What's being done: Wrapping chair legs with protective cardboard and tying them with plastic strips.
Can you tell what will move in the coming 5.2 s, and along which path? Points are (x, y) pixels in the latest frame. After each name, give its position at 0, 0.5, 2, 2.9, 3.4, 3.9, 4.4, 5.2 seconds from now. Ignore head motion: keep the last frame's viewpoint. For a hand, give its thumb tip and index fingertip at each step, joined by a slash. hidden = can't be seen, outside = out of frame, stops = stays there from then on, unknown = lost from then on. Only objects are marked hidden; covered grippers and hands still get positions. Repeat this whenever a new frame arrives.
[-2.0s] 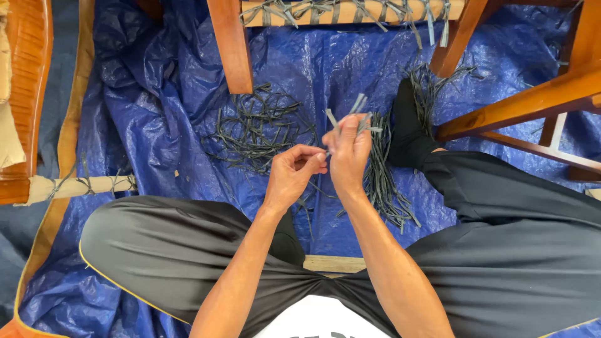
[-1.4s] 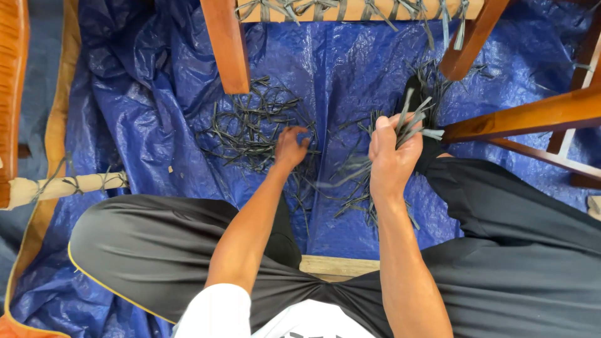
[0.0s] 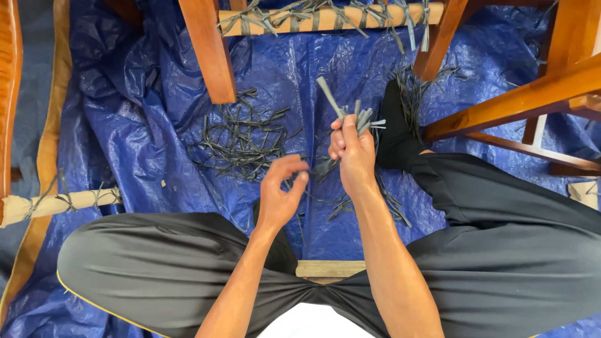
bundle of grey plastic strips: (352, 131) (339, 131) (358, 128) (344, 130) (317, 141) (353, 122) (350, 126) (361, 127)
left hand: (306, 176)/(306, 167) (300, 121)/(304, 120) (340, 136)/(335, 128) (292, 145)/(287, 149) (295, 108)/(305, 119) (309, 121)/(309, 129) (328, 143)/(322, 148) (305, 141)/(317, 157)
right hand: (351, 117)/(337, 128) (336, 118)/(321, 128) (349, 118)/(339, 128) (334, 129)/(326, 134) (312, 143)/(310, 146) (341, 115)/(335, 117) (339, 117)/(330, 127) (349, 115)/(336, 125)

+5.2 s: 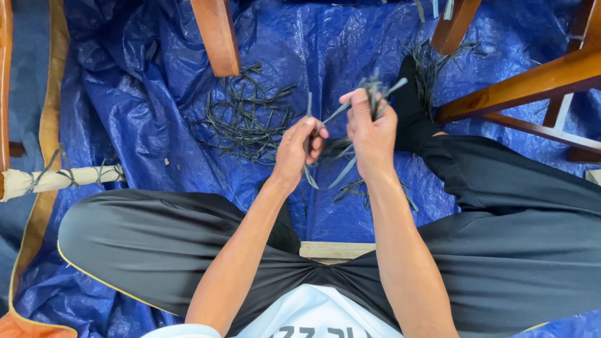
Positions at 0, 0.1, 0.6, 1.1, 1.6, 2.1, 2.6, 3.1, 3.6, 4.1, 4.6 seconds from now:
bundle of grey plastic strips: (373, 105) (390, 102) (423, 110) (351, 113) (389, 113) (398, 113) (357, 116) (349, 123) (400, 112) (393, 115) (356, 124)
grey plastic strip: hidden hidden hidden hidden hidden (294, 171) (313, 130) (328, 130) hidden hidden hidden
left hand: (312, 121)/(325, 138) (306, 120)/(315, 135) (245, 115)/(263, 121) (314, 127)/(317, 128) (337, 155)/(334, 155) (301, 179)/(284, 185) (290, 133)/(290, 133) (314, 151)/(312, 160) (310, 166)/(314, 165) (309, 182)/(306, 171) (324, 153)/(324, 149)
right hand: (360, 92)/(345, 103) (378, 89)/(361, 97) (430, 90)/(404, 101) (341, 102)/(319, 106) (385, 96)/(375, 114) (412, 92)/(393, 118) (337, 106)/(334, 113) (347, 101)/(325, 96) (405, 90)/(387, 106) (391, 97)/(371, 112) (345, 116)/(331, 119)

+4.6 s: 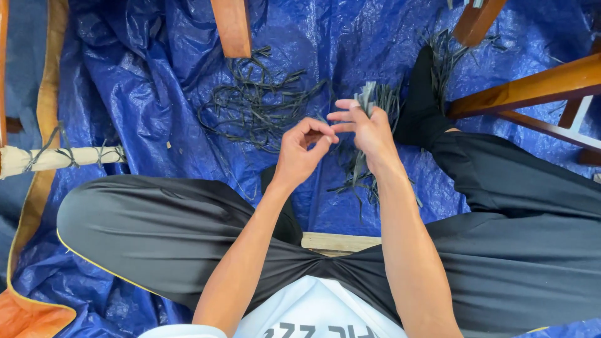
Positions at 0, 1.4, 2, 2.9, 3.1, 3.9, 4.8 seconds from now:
bundle of grey plastic strips: (366, 108) (466, 102) (450, 108) (410, 105) (432, 99) (376, 96) (457, 105)
left hand: (330, 138)/(331, 133) (338, 127)/(345, 121) (350, 121)/(343, 100) (338, 136)/(346, 128) (291, 135)/(291, 127) (357, 104)/(352, 97) (315, 113)/(314, 106)
right hand: (355, 100)/(340, 102) (459, 75)/(465, 81) (443, 98)/(424, 130) (407, 88)/(395, 103) (427, 80)/(413, 98) (363, 93)/(360, 98) (465, 85)/(440, 108)

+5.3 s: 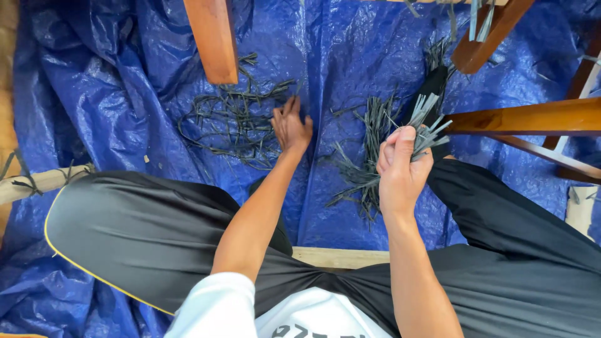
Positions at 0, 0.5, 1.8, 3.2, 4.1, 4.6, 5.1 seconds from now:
bundle of grey plastic strips: (413, 143) (367, 128) (440, 136) (431, 134) (413, 127) (391, 135) (379, 124)
grey plastic strip: (293, 98) (330, 114) hidden hidden hidden hidden hidden
left hand: (309, 122)/(297, 100) (326, 138)/(321, 132) (252, 80)/(247, 71) (336, 152)/(338, 143) (300, 104)/(296, 95) (248, 82)/(229, 78) (339, 152)/(347, 141)
right hand: (409, 130)/(393, 147) (359, 122)/(337, 126) (449, 120)/(425, 139) (421, 123)/(397, 139) (405, 115)/(387, 136) (378, 125)/(371, 147) (374, 113)/(355, 112)

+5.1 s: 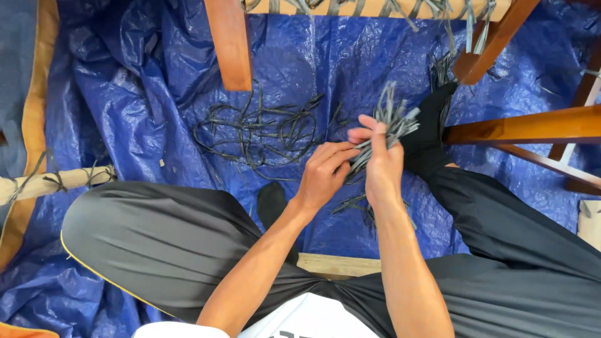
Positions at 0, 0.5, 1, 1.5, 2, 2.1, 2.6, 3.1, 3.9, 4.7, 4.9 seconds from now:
bundle of grey plastic strips: (385, 136) (416, 138) (385, 131) (389, 123) (431, 163) (427, 166) (394, 160) (368, 159) (365, 135) (350, 157) (328, 147)
tangle of loose grey plastic strips: (255, 131) (255, 131) (255, 131) (255, 131) (255, 131) (255, 131) (231, 127) (223, 131) stops
grey plastic strip: hidden hidden hidden hidden hidden hidden hidden (306, 146) (320, 160) hidden hidden
left hand: (347, 161)/(355, 151) (310, 112)/(312, 101) (302, 99)/(292, 86) (320, 172)/(334, 156) (290, 143)/(292, 113) (319, 138)/(317, 105) (261, 138)/(260, 134) (299, 160)/(300, 143) (306, 171)/(307, 168) (296, 153)/(296, 151) (304, 157)/(305, 156)
right hand: (381, 126)/(363, 124) (418, 122)/(401, 132) (371, 121)/(366, 129) (380, 115)/(369, 133) (429, 145)/(410, 152) (425, 152)/(408, 164) (384, 150)/(375, 165) (352, 155)/(350, 164) (356, 130)/(351, 141) (335, 153)/(337, 160) (313, 146)/(317, 139)

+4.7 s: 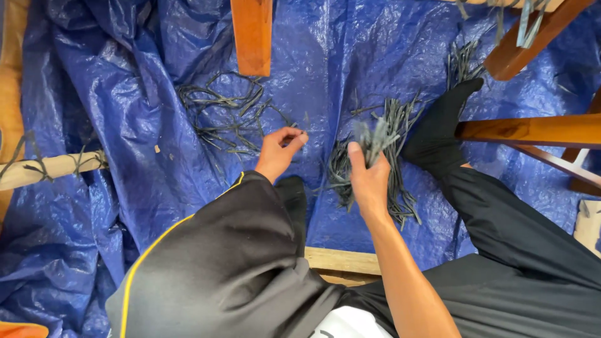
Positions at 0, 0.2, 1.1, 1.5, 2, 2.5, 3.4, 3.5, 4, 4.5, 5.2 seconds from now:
bundle of grey plastic strips: (371, 150) (348, 138) (394, 144) (383, 139) (436, 135) (382, 142) (370, 117) (367, 122) (326, 132) (398, 129) (397, 127)
tangle of loose grey plastic strips: (225, 113) (225, 113) (225, 113) (225, 113) (225, 113) (225, 113) (225, 113) (221, 113) (272, 147) (269, 122) (299, 136)
left hand: (304, 139)/(303, 135) (317, 145)/(317, 144) (273, 120)/(289, 101) (288, 103)/(291, 103) (329, 166)/(332, 170) (277, 142)/(276, 138) (264, 118)/(259, 103) (264, 117)/(261, 106) (292, 140)/(295, 136) (270, 91)/(269, 71) (315, 99)/(316, 108)
right hand: (356, 145)/(355, 152) (332, 136)/(335, 127) (378, 138)/(369, 150) (362, 136)/(360, 149) (442, 118)/(414, 136) (351, 140)/(358, 160) (352, 108)/(344, 122) (349, 113)/(345, 121) (308, 144)/(309, 129) (385, 117)/(366, 127) (369, 122)/(363, 114)

